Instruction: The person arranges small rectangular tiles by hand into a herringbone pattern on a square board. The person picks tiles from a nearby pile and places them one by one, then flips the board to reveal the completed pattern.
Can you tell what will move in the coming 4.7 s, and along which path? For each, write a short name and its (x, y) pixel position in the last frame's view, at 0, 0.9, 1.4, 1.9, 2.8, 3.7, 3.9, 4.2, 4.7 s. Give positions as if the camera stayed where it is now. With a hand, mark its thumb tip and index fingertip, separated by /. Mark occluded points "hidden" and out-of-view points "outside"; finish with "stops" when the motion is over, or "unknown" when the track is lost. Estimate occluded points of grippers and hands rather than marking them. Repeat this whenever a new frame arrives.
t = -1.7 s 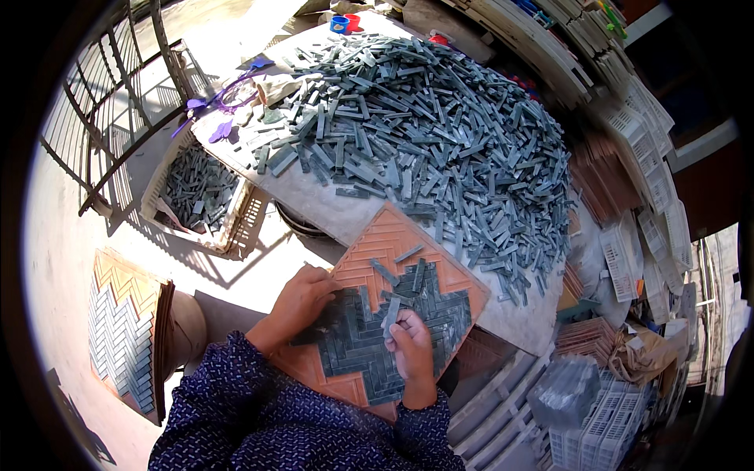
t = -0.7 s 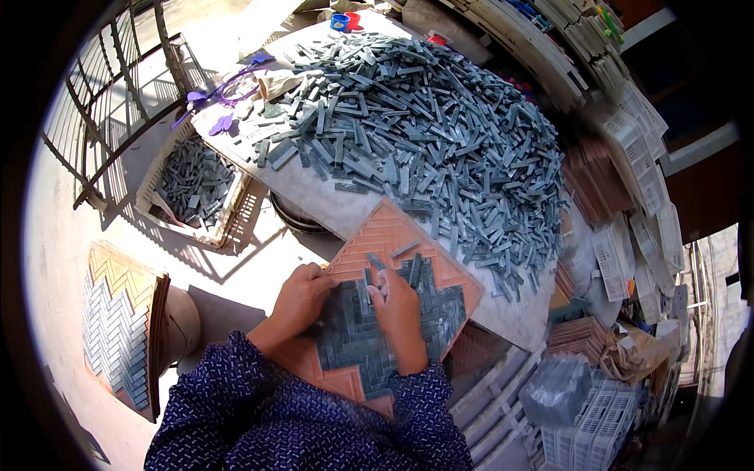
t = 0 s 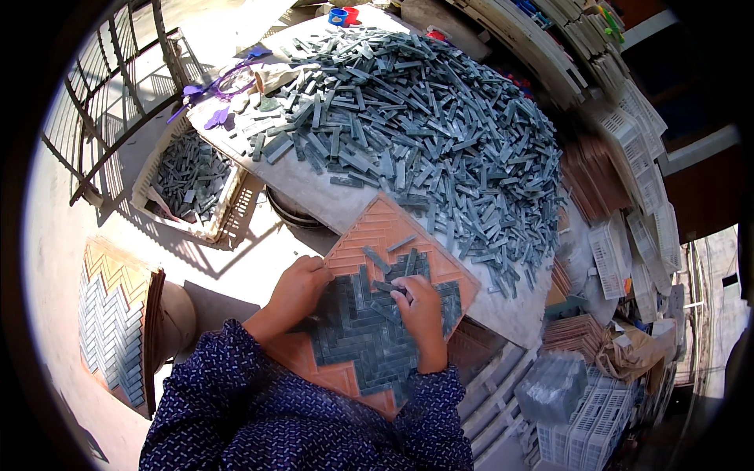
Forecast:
gray-green rectangular tile: (390, 287) (399, 318) (390, 316) (387, 309) (394, 270) hidden hidden hidden hidden
gray-green rectangular tile: (376, 259) (376, 259) (376, 259) (376, 259) (376, 259) (371, 262) (387, 271) hidden hidden
left hand: (324, 284)/(327, 280) (323, 277)/(324, 267) (322, 277)/(323, 267) (310, 292)/(314, 280) (322, 282)/(324, 271) (331, 268)/(333, 255) (335, 277)/(341, 258) (339, 304)/(347, 262) (320, 300)/(335, 261)
right hand: (394, 294)/(397, 279) (389, 317)/(391, 307) (386, 323)/(393, 309) (387, 316)/(393, 306) (386, 270)/(388, 258) (368, 263)/(367, 251) (377, 271)/(380, 259) (393, 313)/(396, 305) (393, 318)/(396, 311)

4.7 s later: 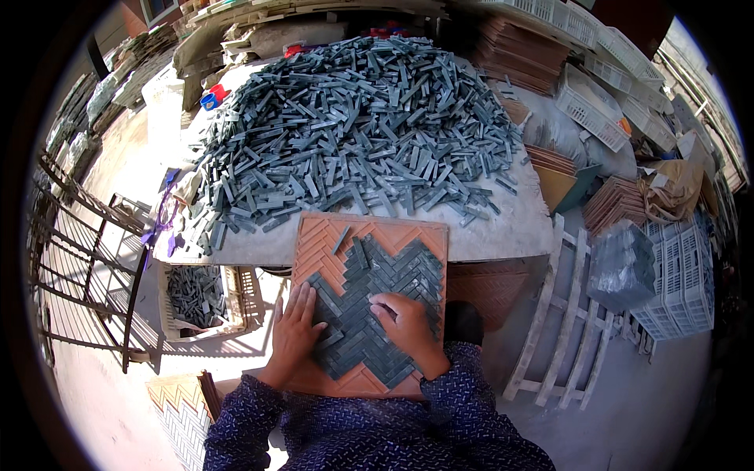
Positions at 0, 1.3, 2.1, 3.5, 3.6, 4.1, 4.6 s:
orange herringbone template board: (365, 306) (370, 306) (370, 306) (358, 303) (358, 303) (350, 304) (349, 304)
left hand: (323, 326)/(311, 289) (354, 257)/(339, 257) (296, 278)/(294, 275) (326, 308)/(324, 301) stops
right hand: (374, 308)/(374, 300) (403, 294)/(403, 289) (398, 298)/(398, 291) (370, 219)/(374, 214) (369, 207)/(376, 200) (356, 247)/(353, 222) (364, 222)/(354, 207)

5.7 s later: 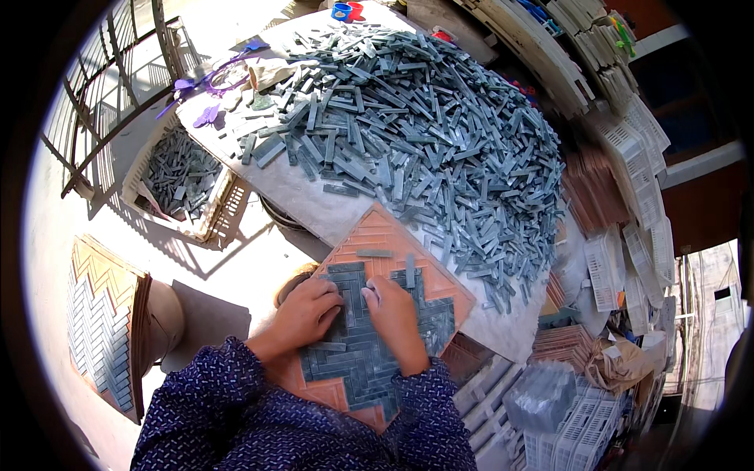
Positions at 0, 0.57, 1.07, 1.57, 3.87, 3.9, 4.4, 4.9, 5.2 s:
gray-green rectangular tile: (376, 253) (376, 253) (376, 253) (376, 253) (376, 253) (376, 253) (379, 260) (369, 319) (369, 319)
right hand: (361, 294)/(371, 286) (406, 207)/(421, 206) (371, 271)/(379, 257) (367, 283)/(375, 270) (379, 289)/(379, 273) (379, 288)/(378, 272) (385, 272)/(385, 260) (410, 325)/(413, 318) (412, 325)/(414, 324)

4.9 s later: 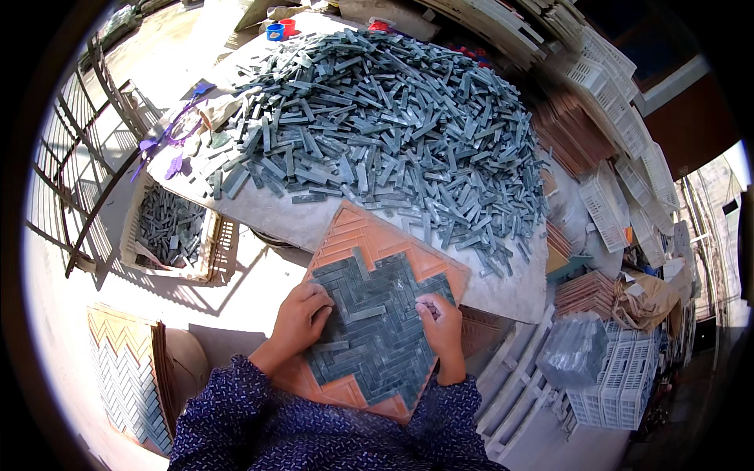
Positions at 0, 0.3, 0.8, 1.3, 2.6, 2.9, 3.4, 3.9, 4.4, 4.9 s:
gray-green rectangular tile: hidden hidden hidden hidden (359, 239) (359, 239) (342, 236) (331, 245) hidden hidden
gray-green rectangular tile: hidden hidden hidden hidden (377, 234) (377, 234) (377, 234) (377, 234) (374, 232) (335, 234)
left hand: (328, 308)/(327, 305) (332, 227)/(334, 223) (360, 188)/(374, 180) (362, 217)/(367, 206) (320, 259)/(320, 252) (325, 257)/(326, 253) (326, 244)/(329, 230) (318, 252)/(320, 244) (349, 230)/(352, 220) (321, 242)/(322, 230)

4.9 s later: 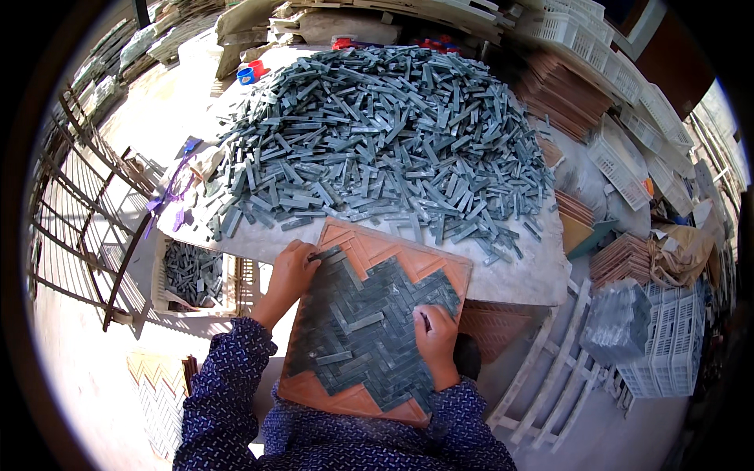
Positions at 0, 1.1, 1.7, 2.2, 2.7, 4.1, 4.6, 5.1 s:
gray-green rectangular tile: hidden hidden (363, 224) (340, 240) (338, 240) (330, 252) stops
left hand: (317, 263)/(316, 252) (353, 292)/(335, 244) (366, 290)/(335, 246) unknown
right hand: (417, 313)/(419, 310) (417, 242)/(420, 235) (387, 216)/(387, 206) (362, 232)/(364, 225) (364, 235)/(364, 231) (368, 259)/(373, 255) (364, 260)/(359, 244) (363, 258)/(359, 250)

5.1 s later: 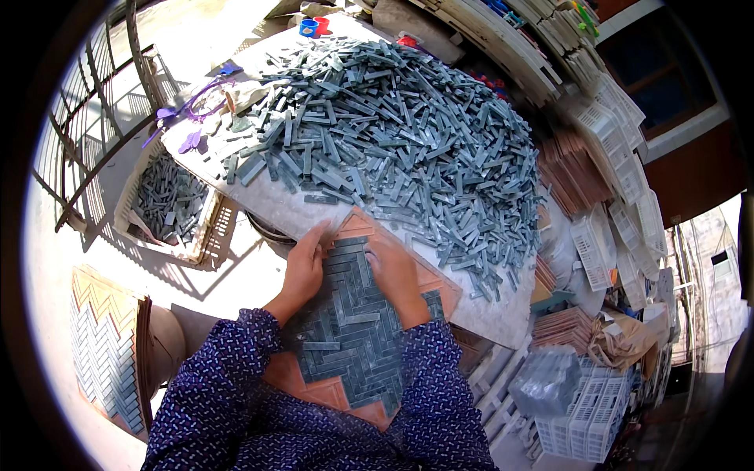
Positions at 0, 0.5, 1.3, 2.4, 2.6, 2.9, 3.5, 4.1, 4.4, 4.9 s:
gray-green rectangular tile: (359, 318) (360, 320) (412, 322) (362, 354) (365, 352) (366, 352) (354, 360) (348, 367) (345, 366) (360, 372)
gray-green rectangular tile: (322, 345) (322, 345) (322, 345) (324, 344) (325, 344) (326, 342) (344, 361) (335, 368) (329, 365) (352, 371)
left hand: (317, 247)/(326, 223) (316, 244)/(325, 226) (325, 321)/(330, 274) (310, 354)/(315, 339) (311, 352)/(316, 338) (313, 351)/(313, 339) (355, 375)/(353, 356) (342, 378)/(343, 361) (332, 373)/(334, 366) (339, 365)/(352, 371)
right hand: (370, 256)/(369, 246) (366, 322)/(368, 312) (415, 322)/(405, 307) (358, 356)/(359, 347) (361, 353)/(362, 345) (365, 356)/(366, 344) (359, 369)/(362, 357) (347, 369)/(347, 358) (345, 362)/(342, 348) (362, 359)/(354, 347)

